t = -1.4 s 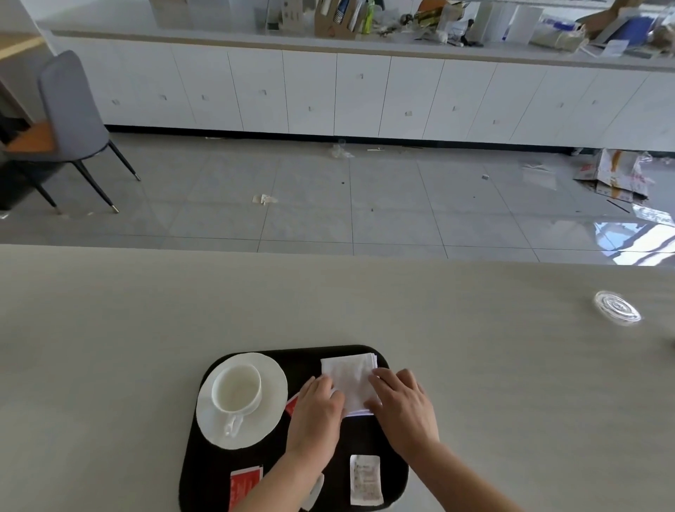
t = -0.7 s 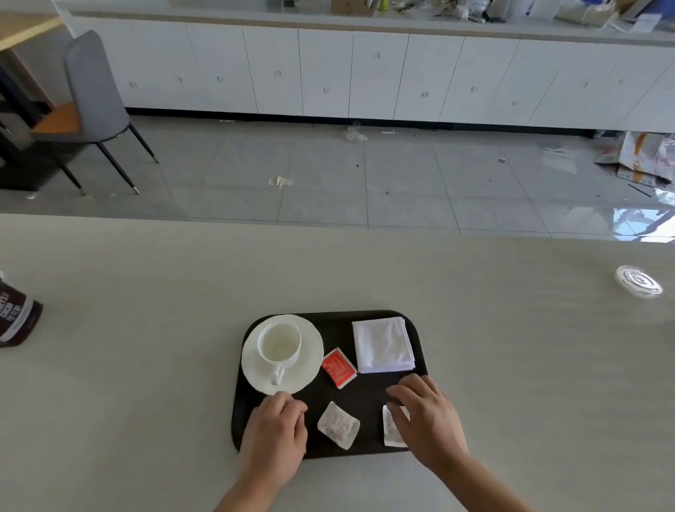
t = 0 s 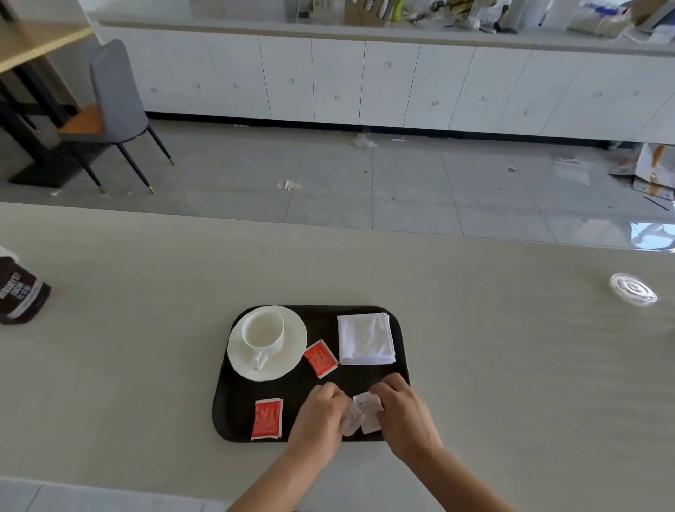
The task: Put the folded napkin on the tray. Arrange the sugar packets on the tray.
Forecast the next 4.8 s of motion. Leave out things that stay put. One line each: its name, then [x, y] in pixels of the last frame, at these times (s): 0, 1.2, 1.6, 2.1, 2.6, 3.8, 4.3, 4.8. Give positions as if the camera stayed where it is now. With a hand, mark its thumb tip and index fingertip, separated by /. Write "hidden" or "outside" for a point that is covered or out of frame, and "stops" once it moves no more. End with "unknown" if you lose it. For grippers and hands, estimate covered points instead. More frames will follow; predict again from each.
red sugar packet: [321, 358] [293, 404] [300, 406] stops
brown and white sugar packet: [351, 418] [342, 410] [342, 410] [353, 398] [364, 411] [348, 417] [337, 415] [339, 420]
brown and white sugar packet: [369, 412] [367, 411] [354, 408] [316, 408] [316, 408] [316, 408] [319, 405] [321, 403]
left hand: [350, 412]/[355, 400] [269, 428]/[279, 402] [307, 418]/[297, 397] [310, 429]/[297, 389] [308, 431]/[297, 392] [308, 430]/[297, 391] [309, 432]/[298, 394] [299, 418]/[296, 392]
right hand: [390, 415]/[372, 397] [300, 424]/[290, 418] [364, 406]/[373, 394] [371, 403]/[369, 402] [359, 419]/[374, 386] [378, 424]/[363, 422] [338, 408]/[331, 378] [337, 403]/[333, 386]

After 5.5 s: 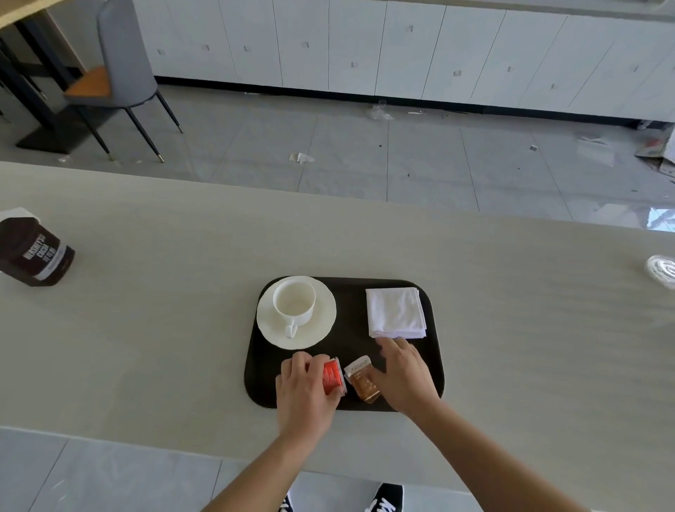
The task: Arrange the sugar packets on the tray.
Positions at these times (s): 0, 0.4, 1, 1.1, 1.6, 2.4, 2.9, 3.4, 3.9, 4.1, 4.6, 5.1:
red sugar packet: hidden hidden hidden hidden [308, 376] [314, 382] [337, 370] [351, 382] [352, 381] [352, 381] stops
red sugar packet: [333, 376] [332, 375] [329, 375] [330, 375] [327, 380] [353, 382] [352, 394] hidden hidden hidden hidden hidden
brown and white sugar packet: [363, 379] [361, 382] [399, 384] [399, 384] [400, 380] [400, 380] [400, 380] [400, 380] [400, 380] [400, 380] [398, 383] [392, 382]
left hand: [343, 390]/[328, 360] [342, 389]/[328, 360] [342, 393]/[326, 362] [342, 393]/[326, 361] [313, 381]/[300, 353] [313, 374]/[303, 353] [326, 372]/[322, 367] [335, 376]/[337, 368] [327, 376]/[328, 363] [350, 364]/[330, 344] [348, 371]/[339, 348] [353, 374]/[345, 350]
right hand: [371, 366]/[376, 334] [373, 376]/[372, 371] [410, 380]/[406, 360] [409, 380]/[405, 363] [336, 379]/[323, 341] [360, 371]/[360, 375] [342, 379]/[340, 366] [371, 372]/[358, 375] [378, 361]/[369, 360] [403, 359]/[398, 352] [412, 375]/[410, 370] [405, 375]/[400, 364]

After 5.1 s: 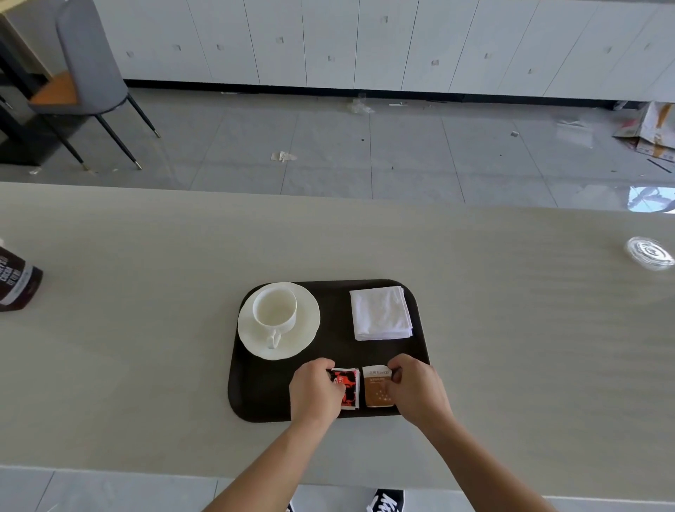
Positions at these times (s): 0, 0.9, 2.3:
right hand: [392, 377]/[387, 366] [389, 385]/[376, 366] [384, 385]/[372, 365]

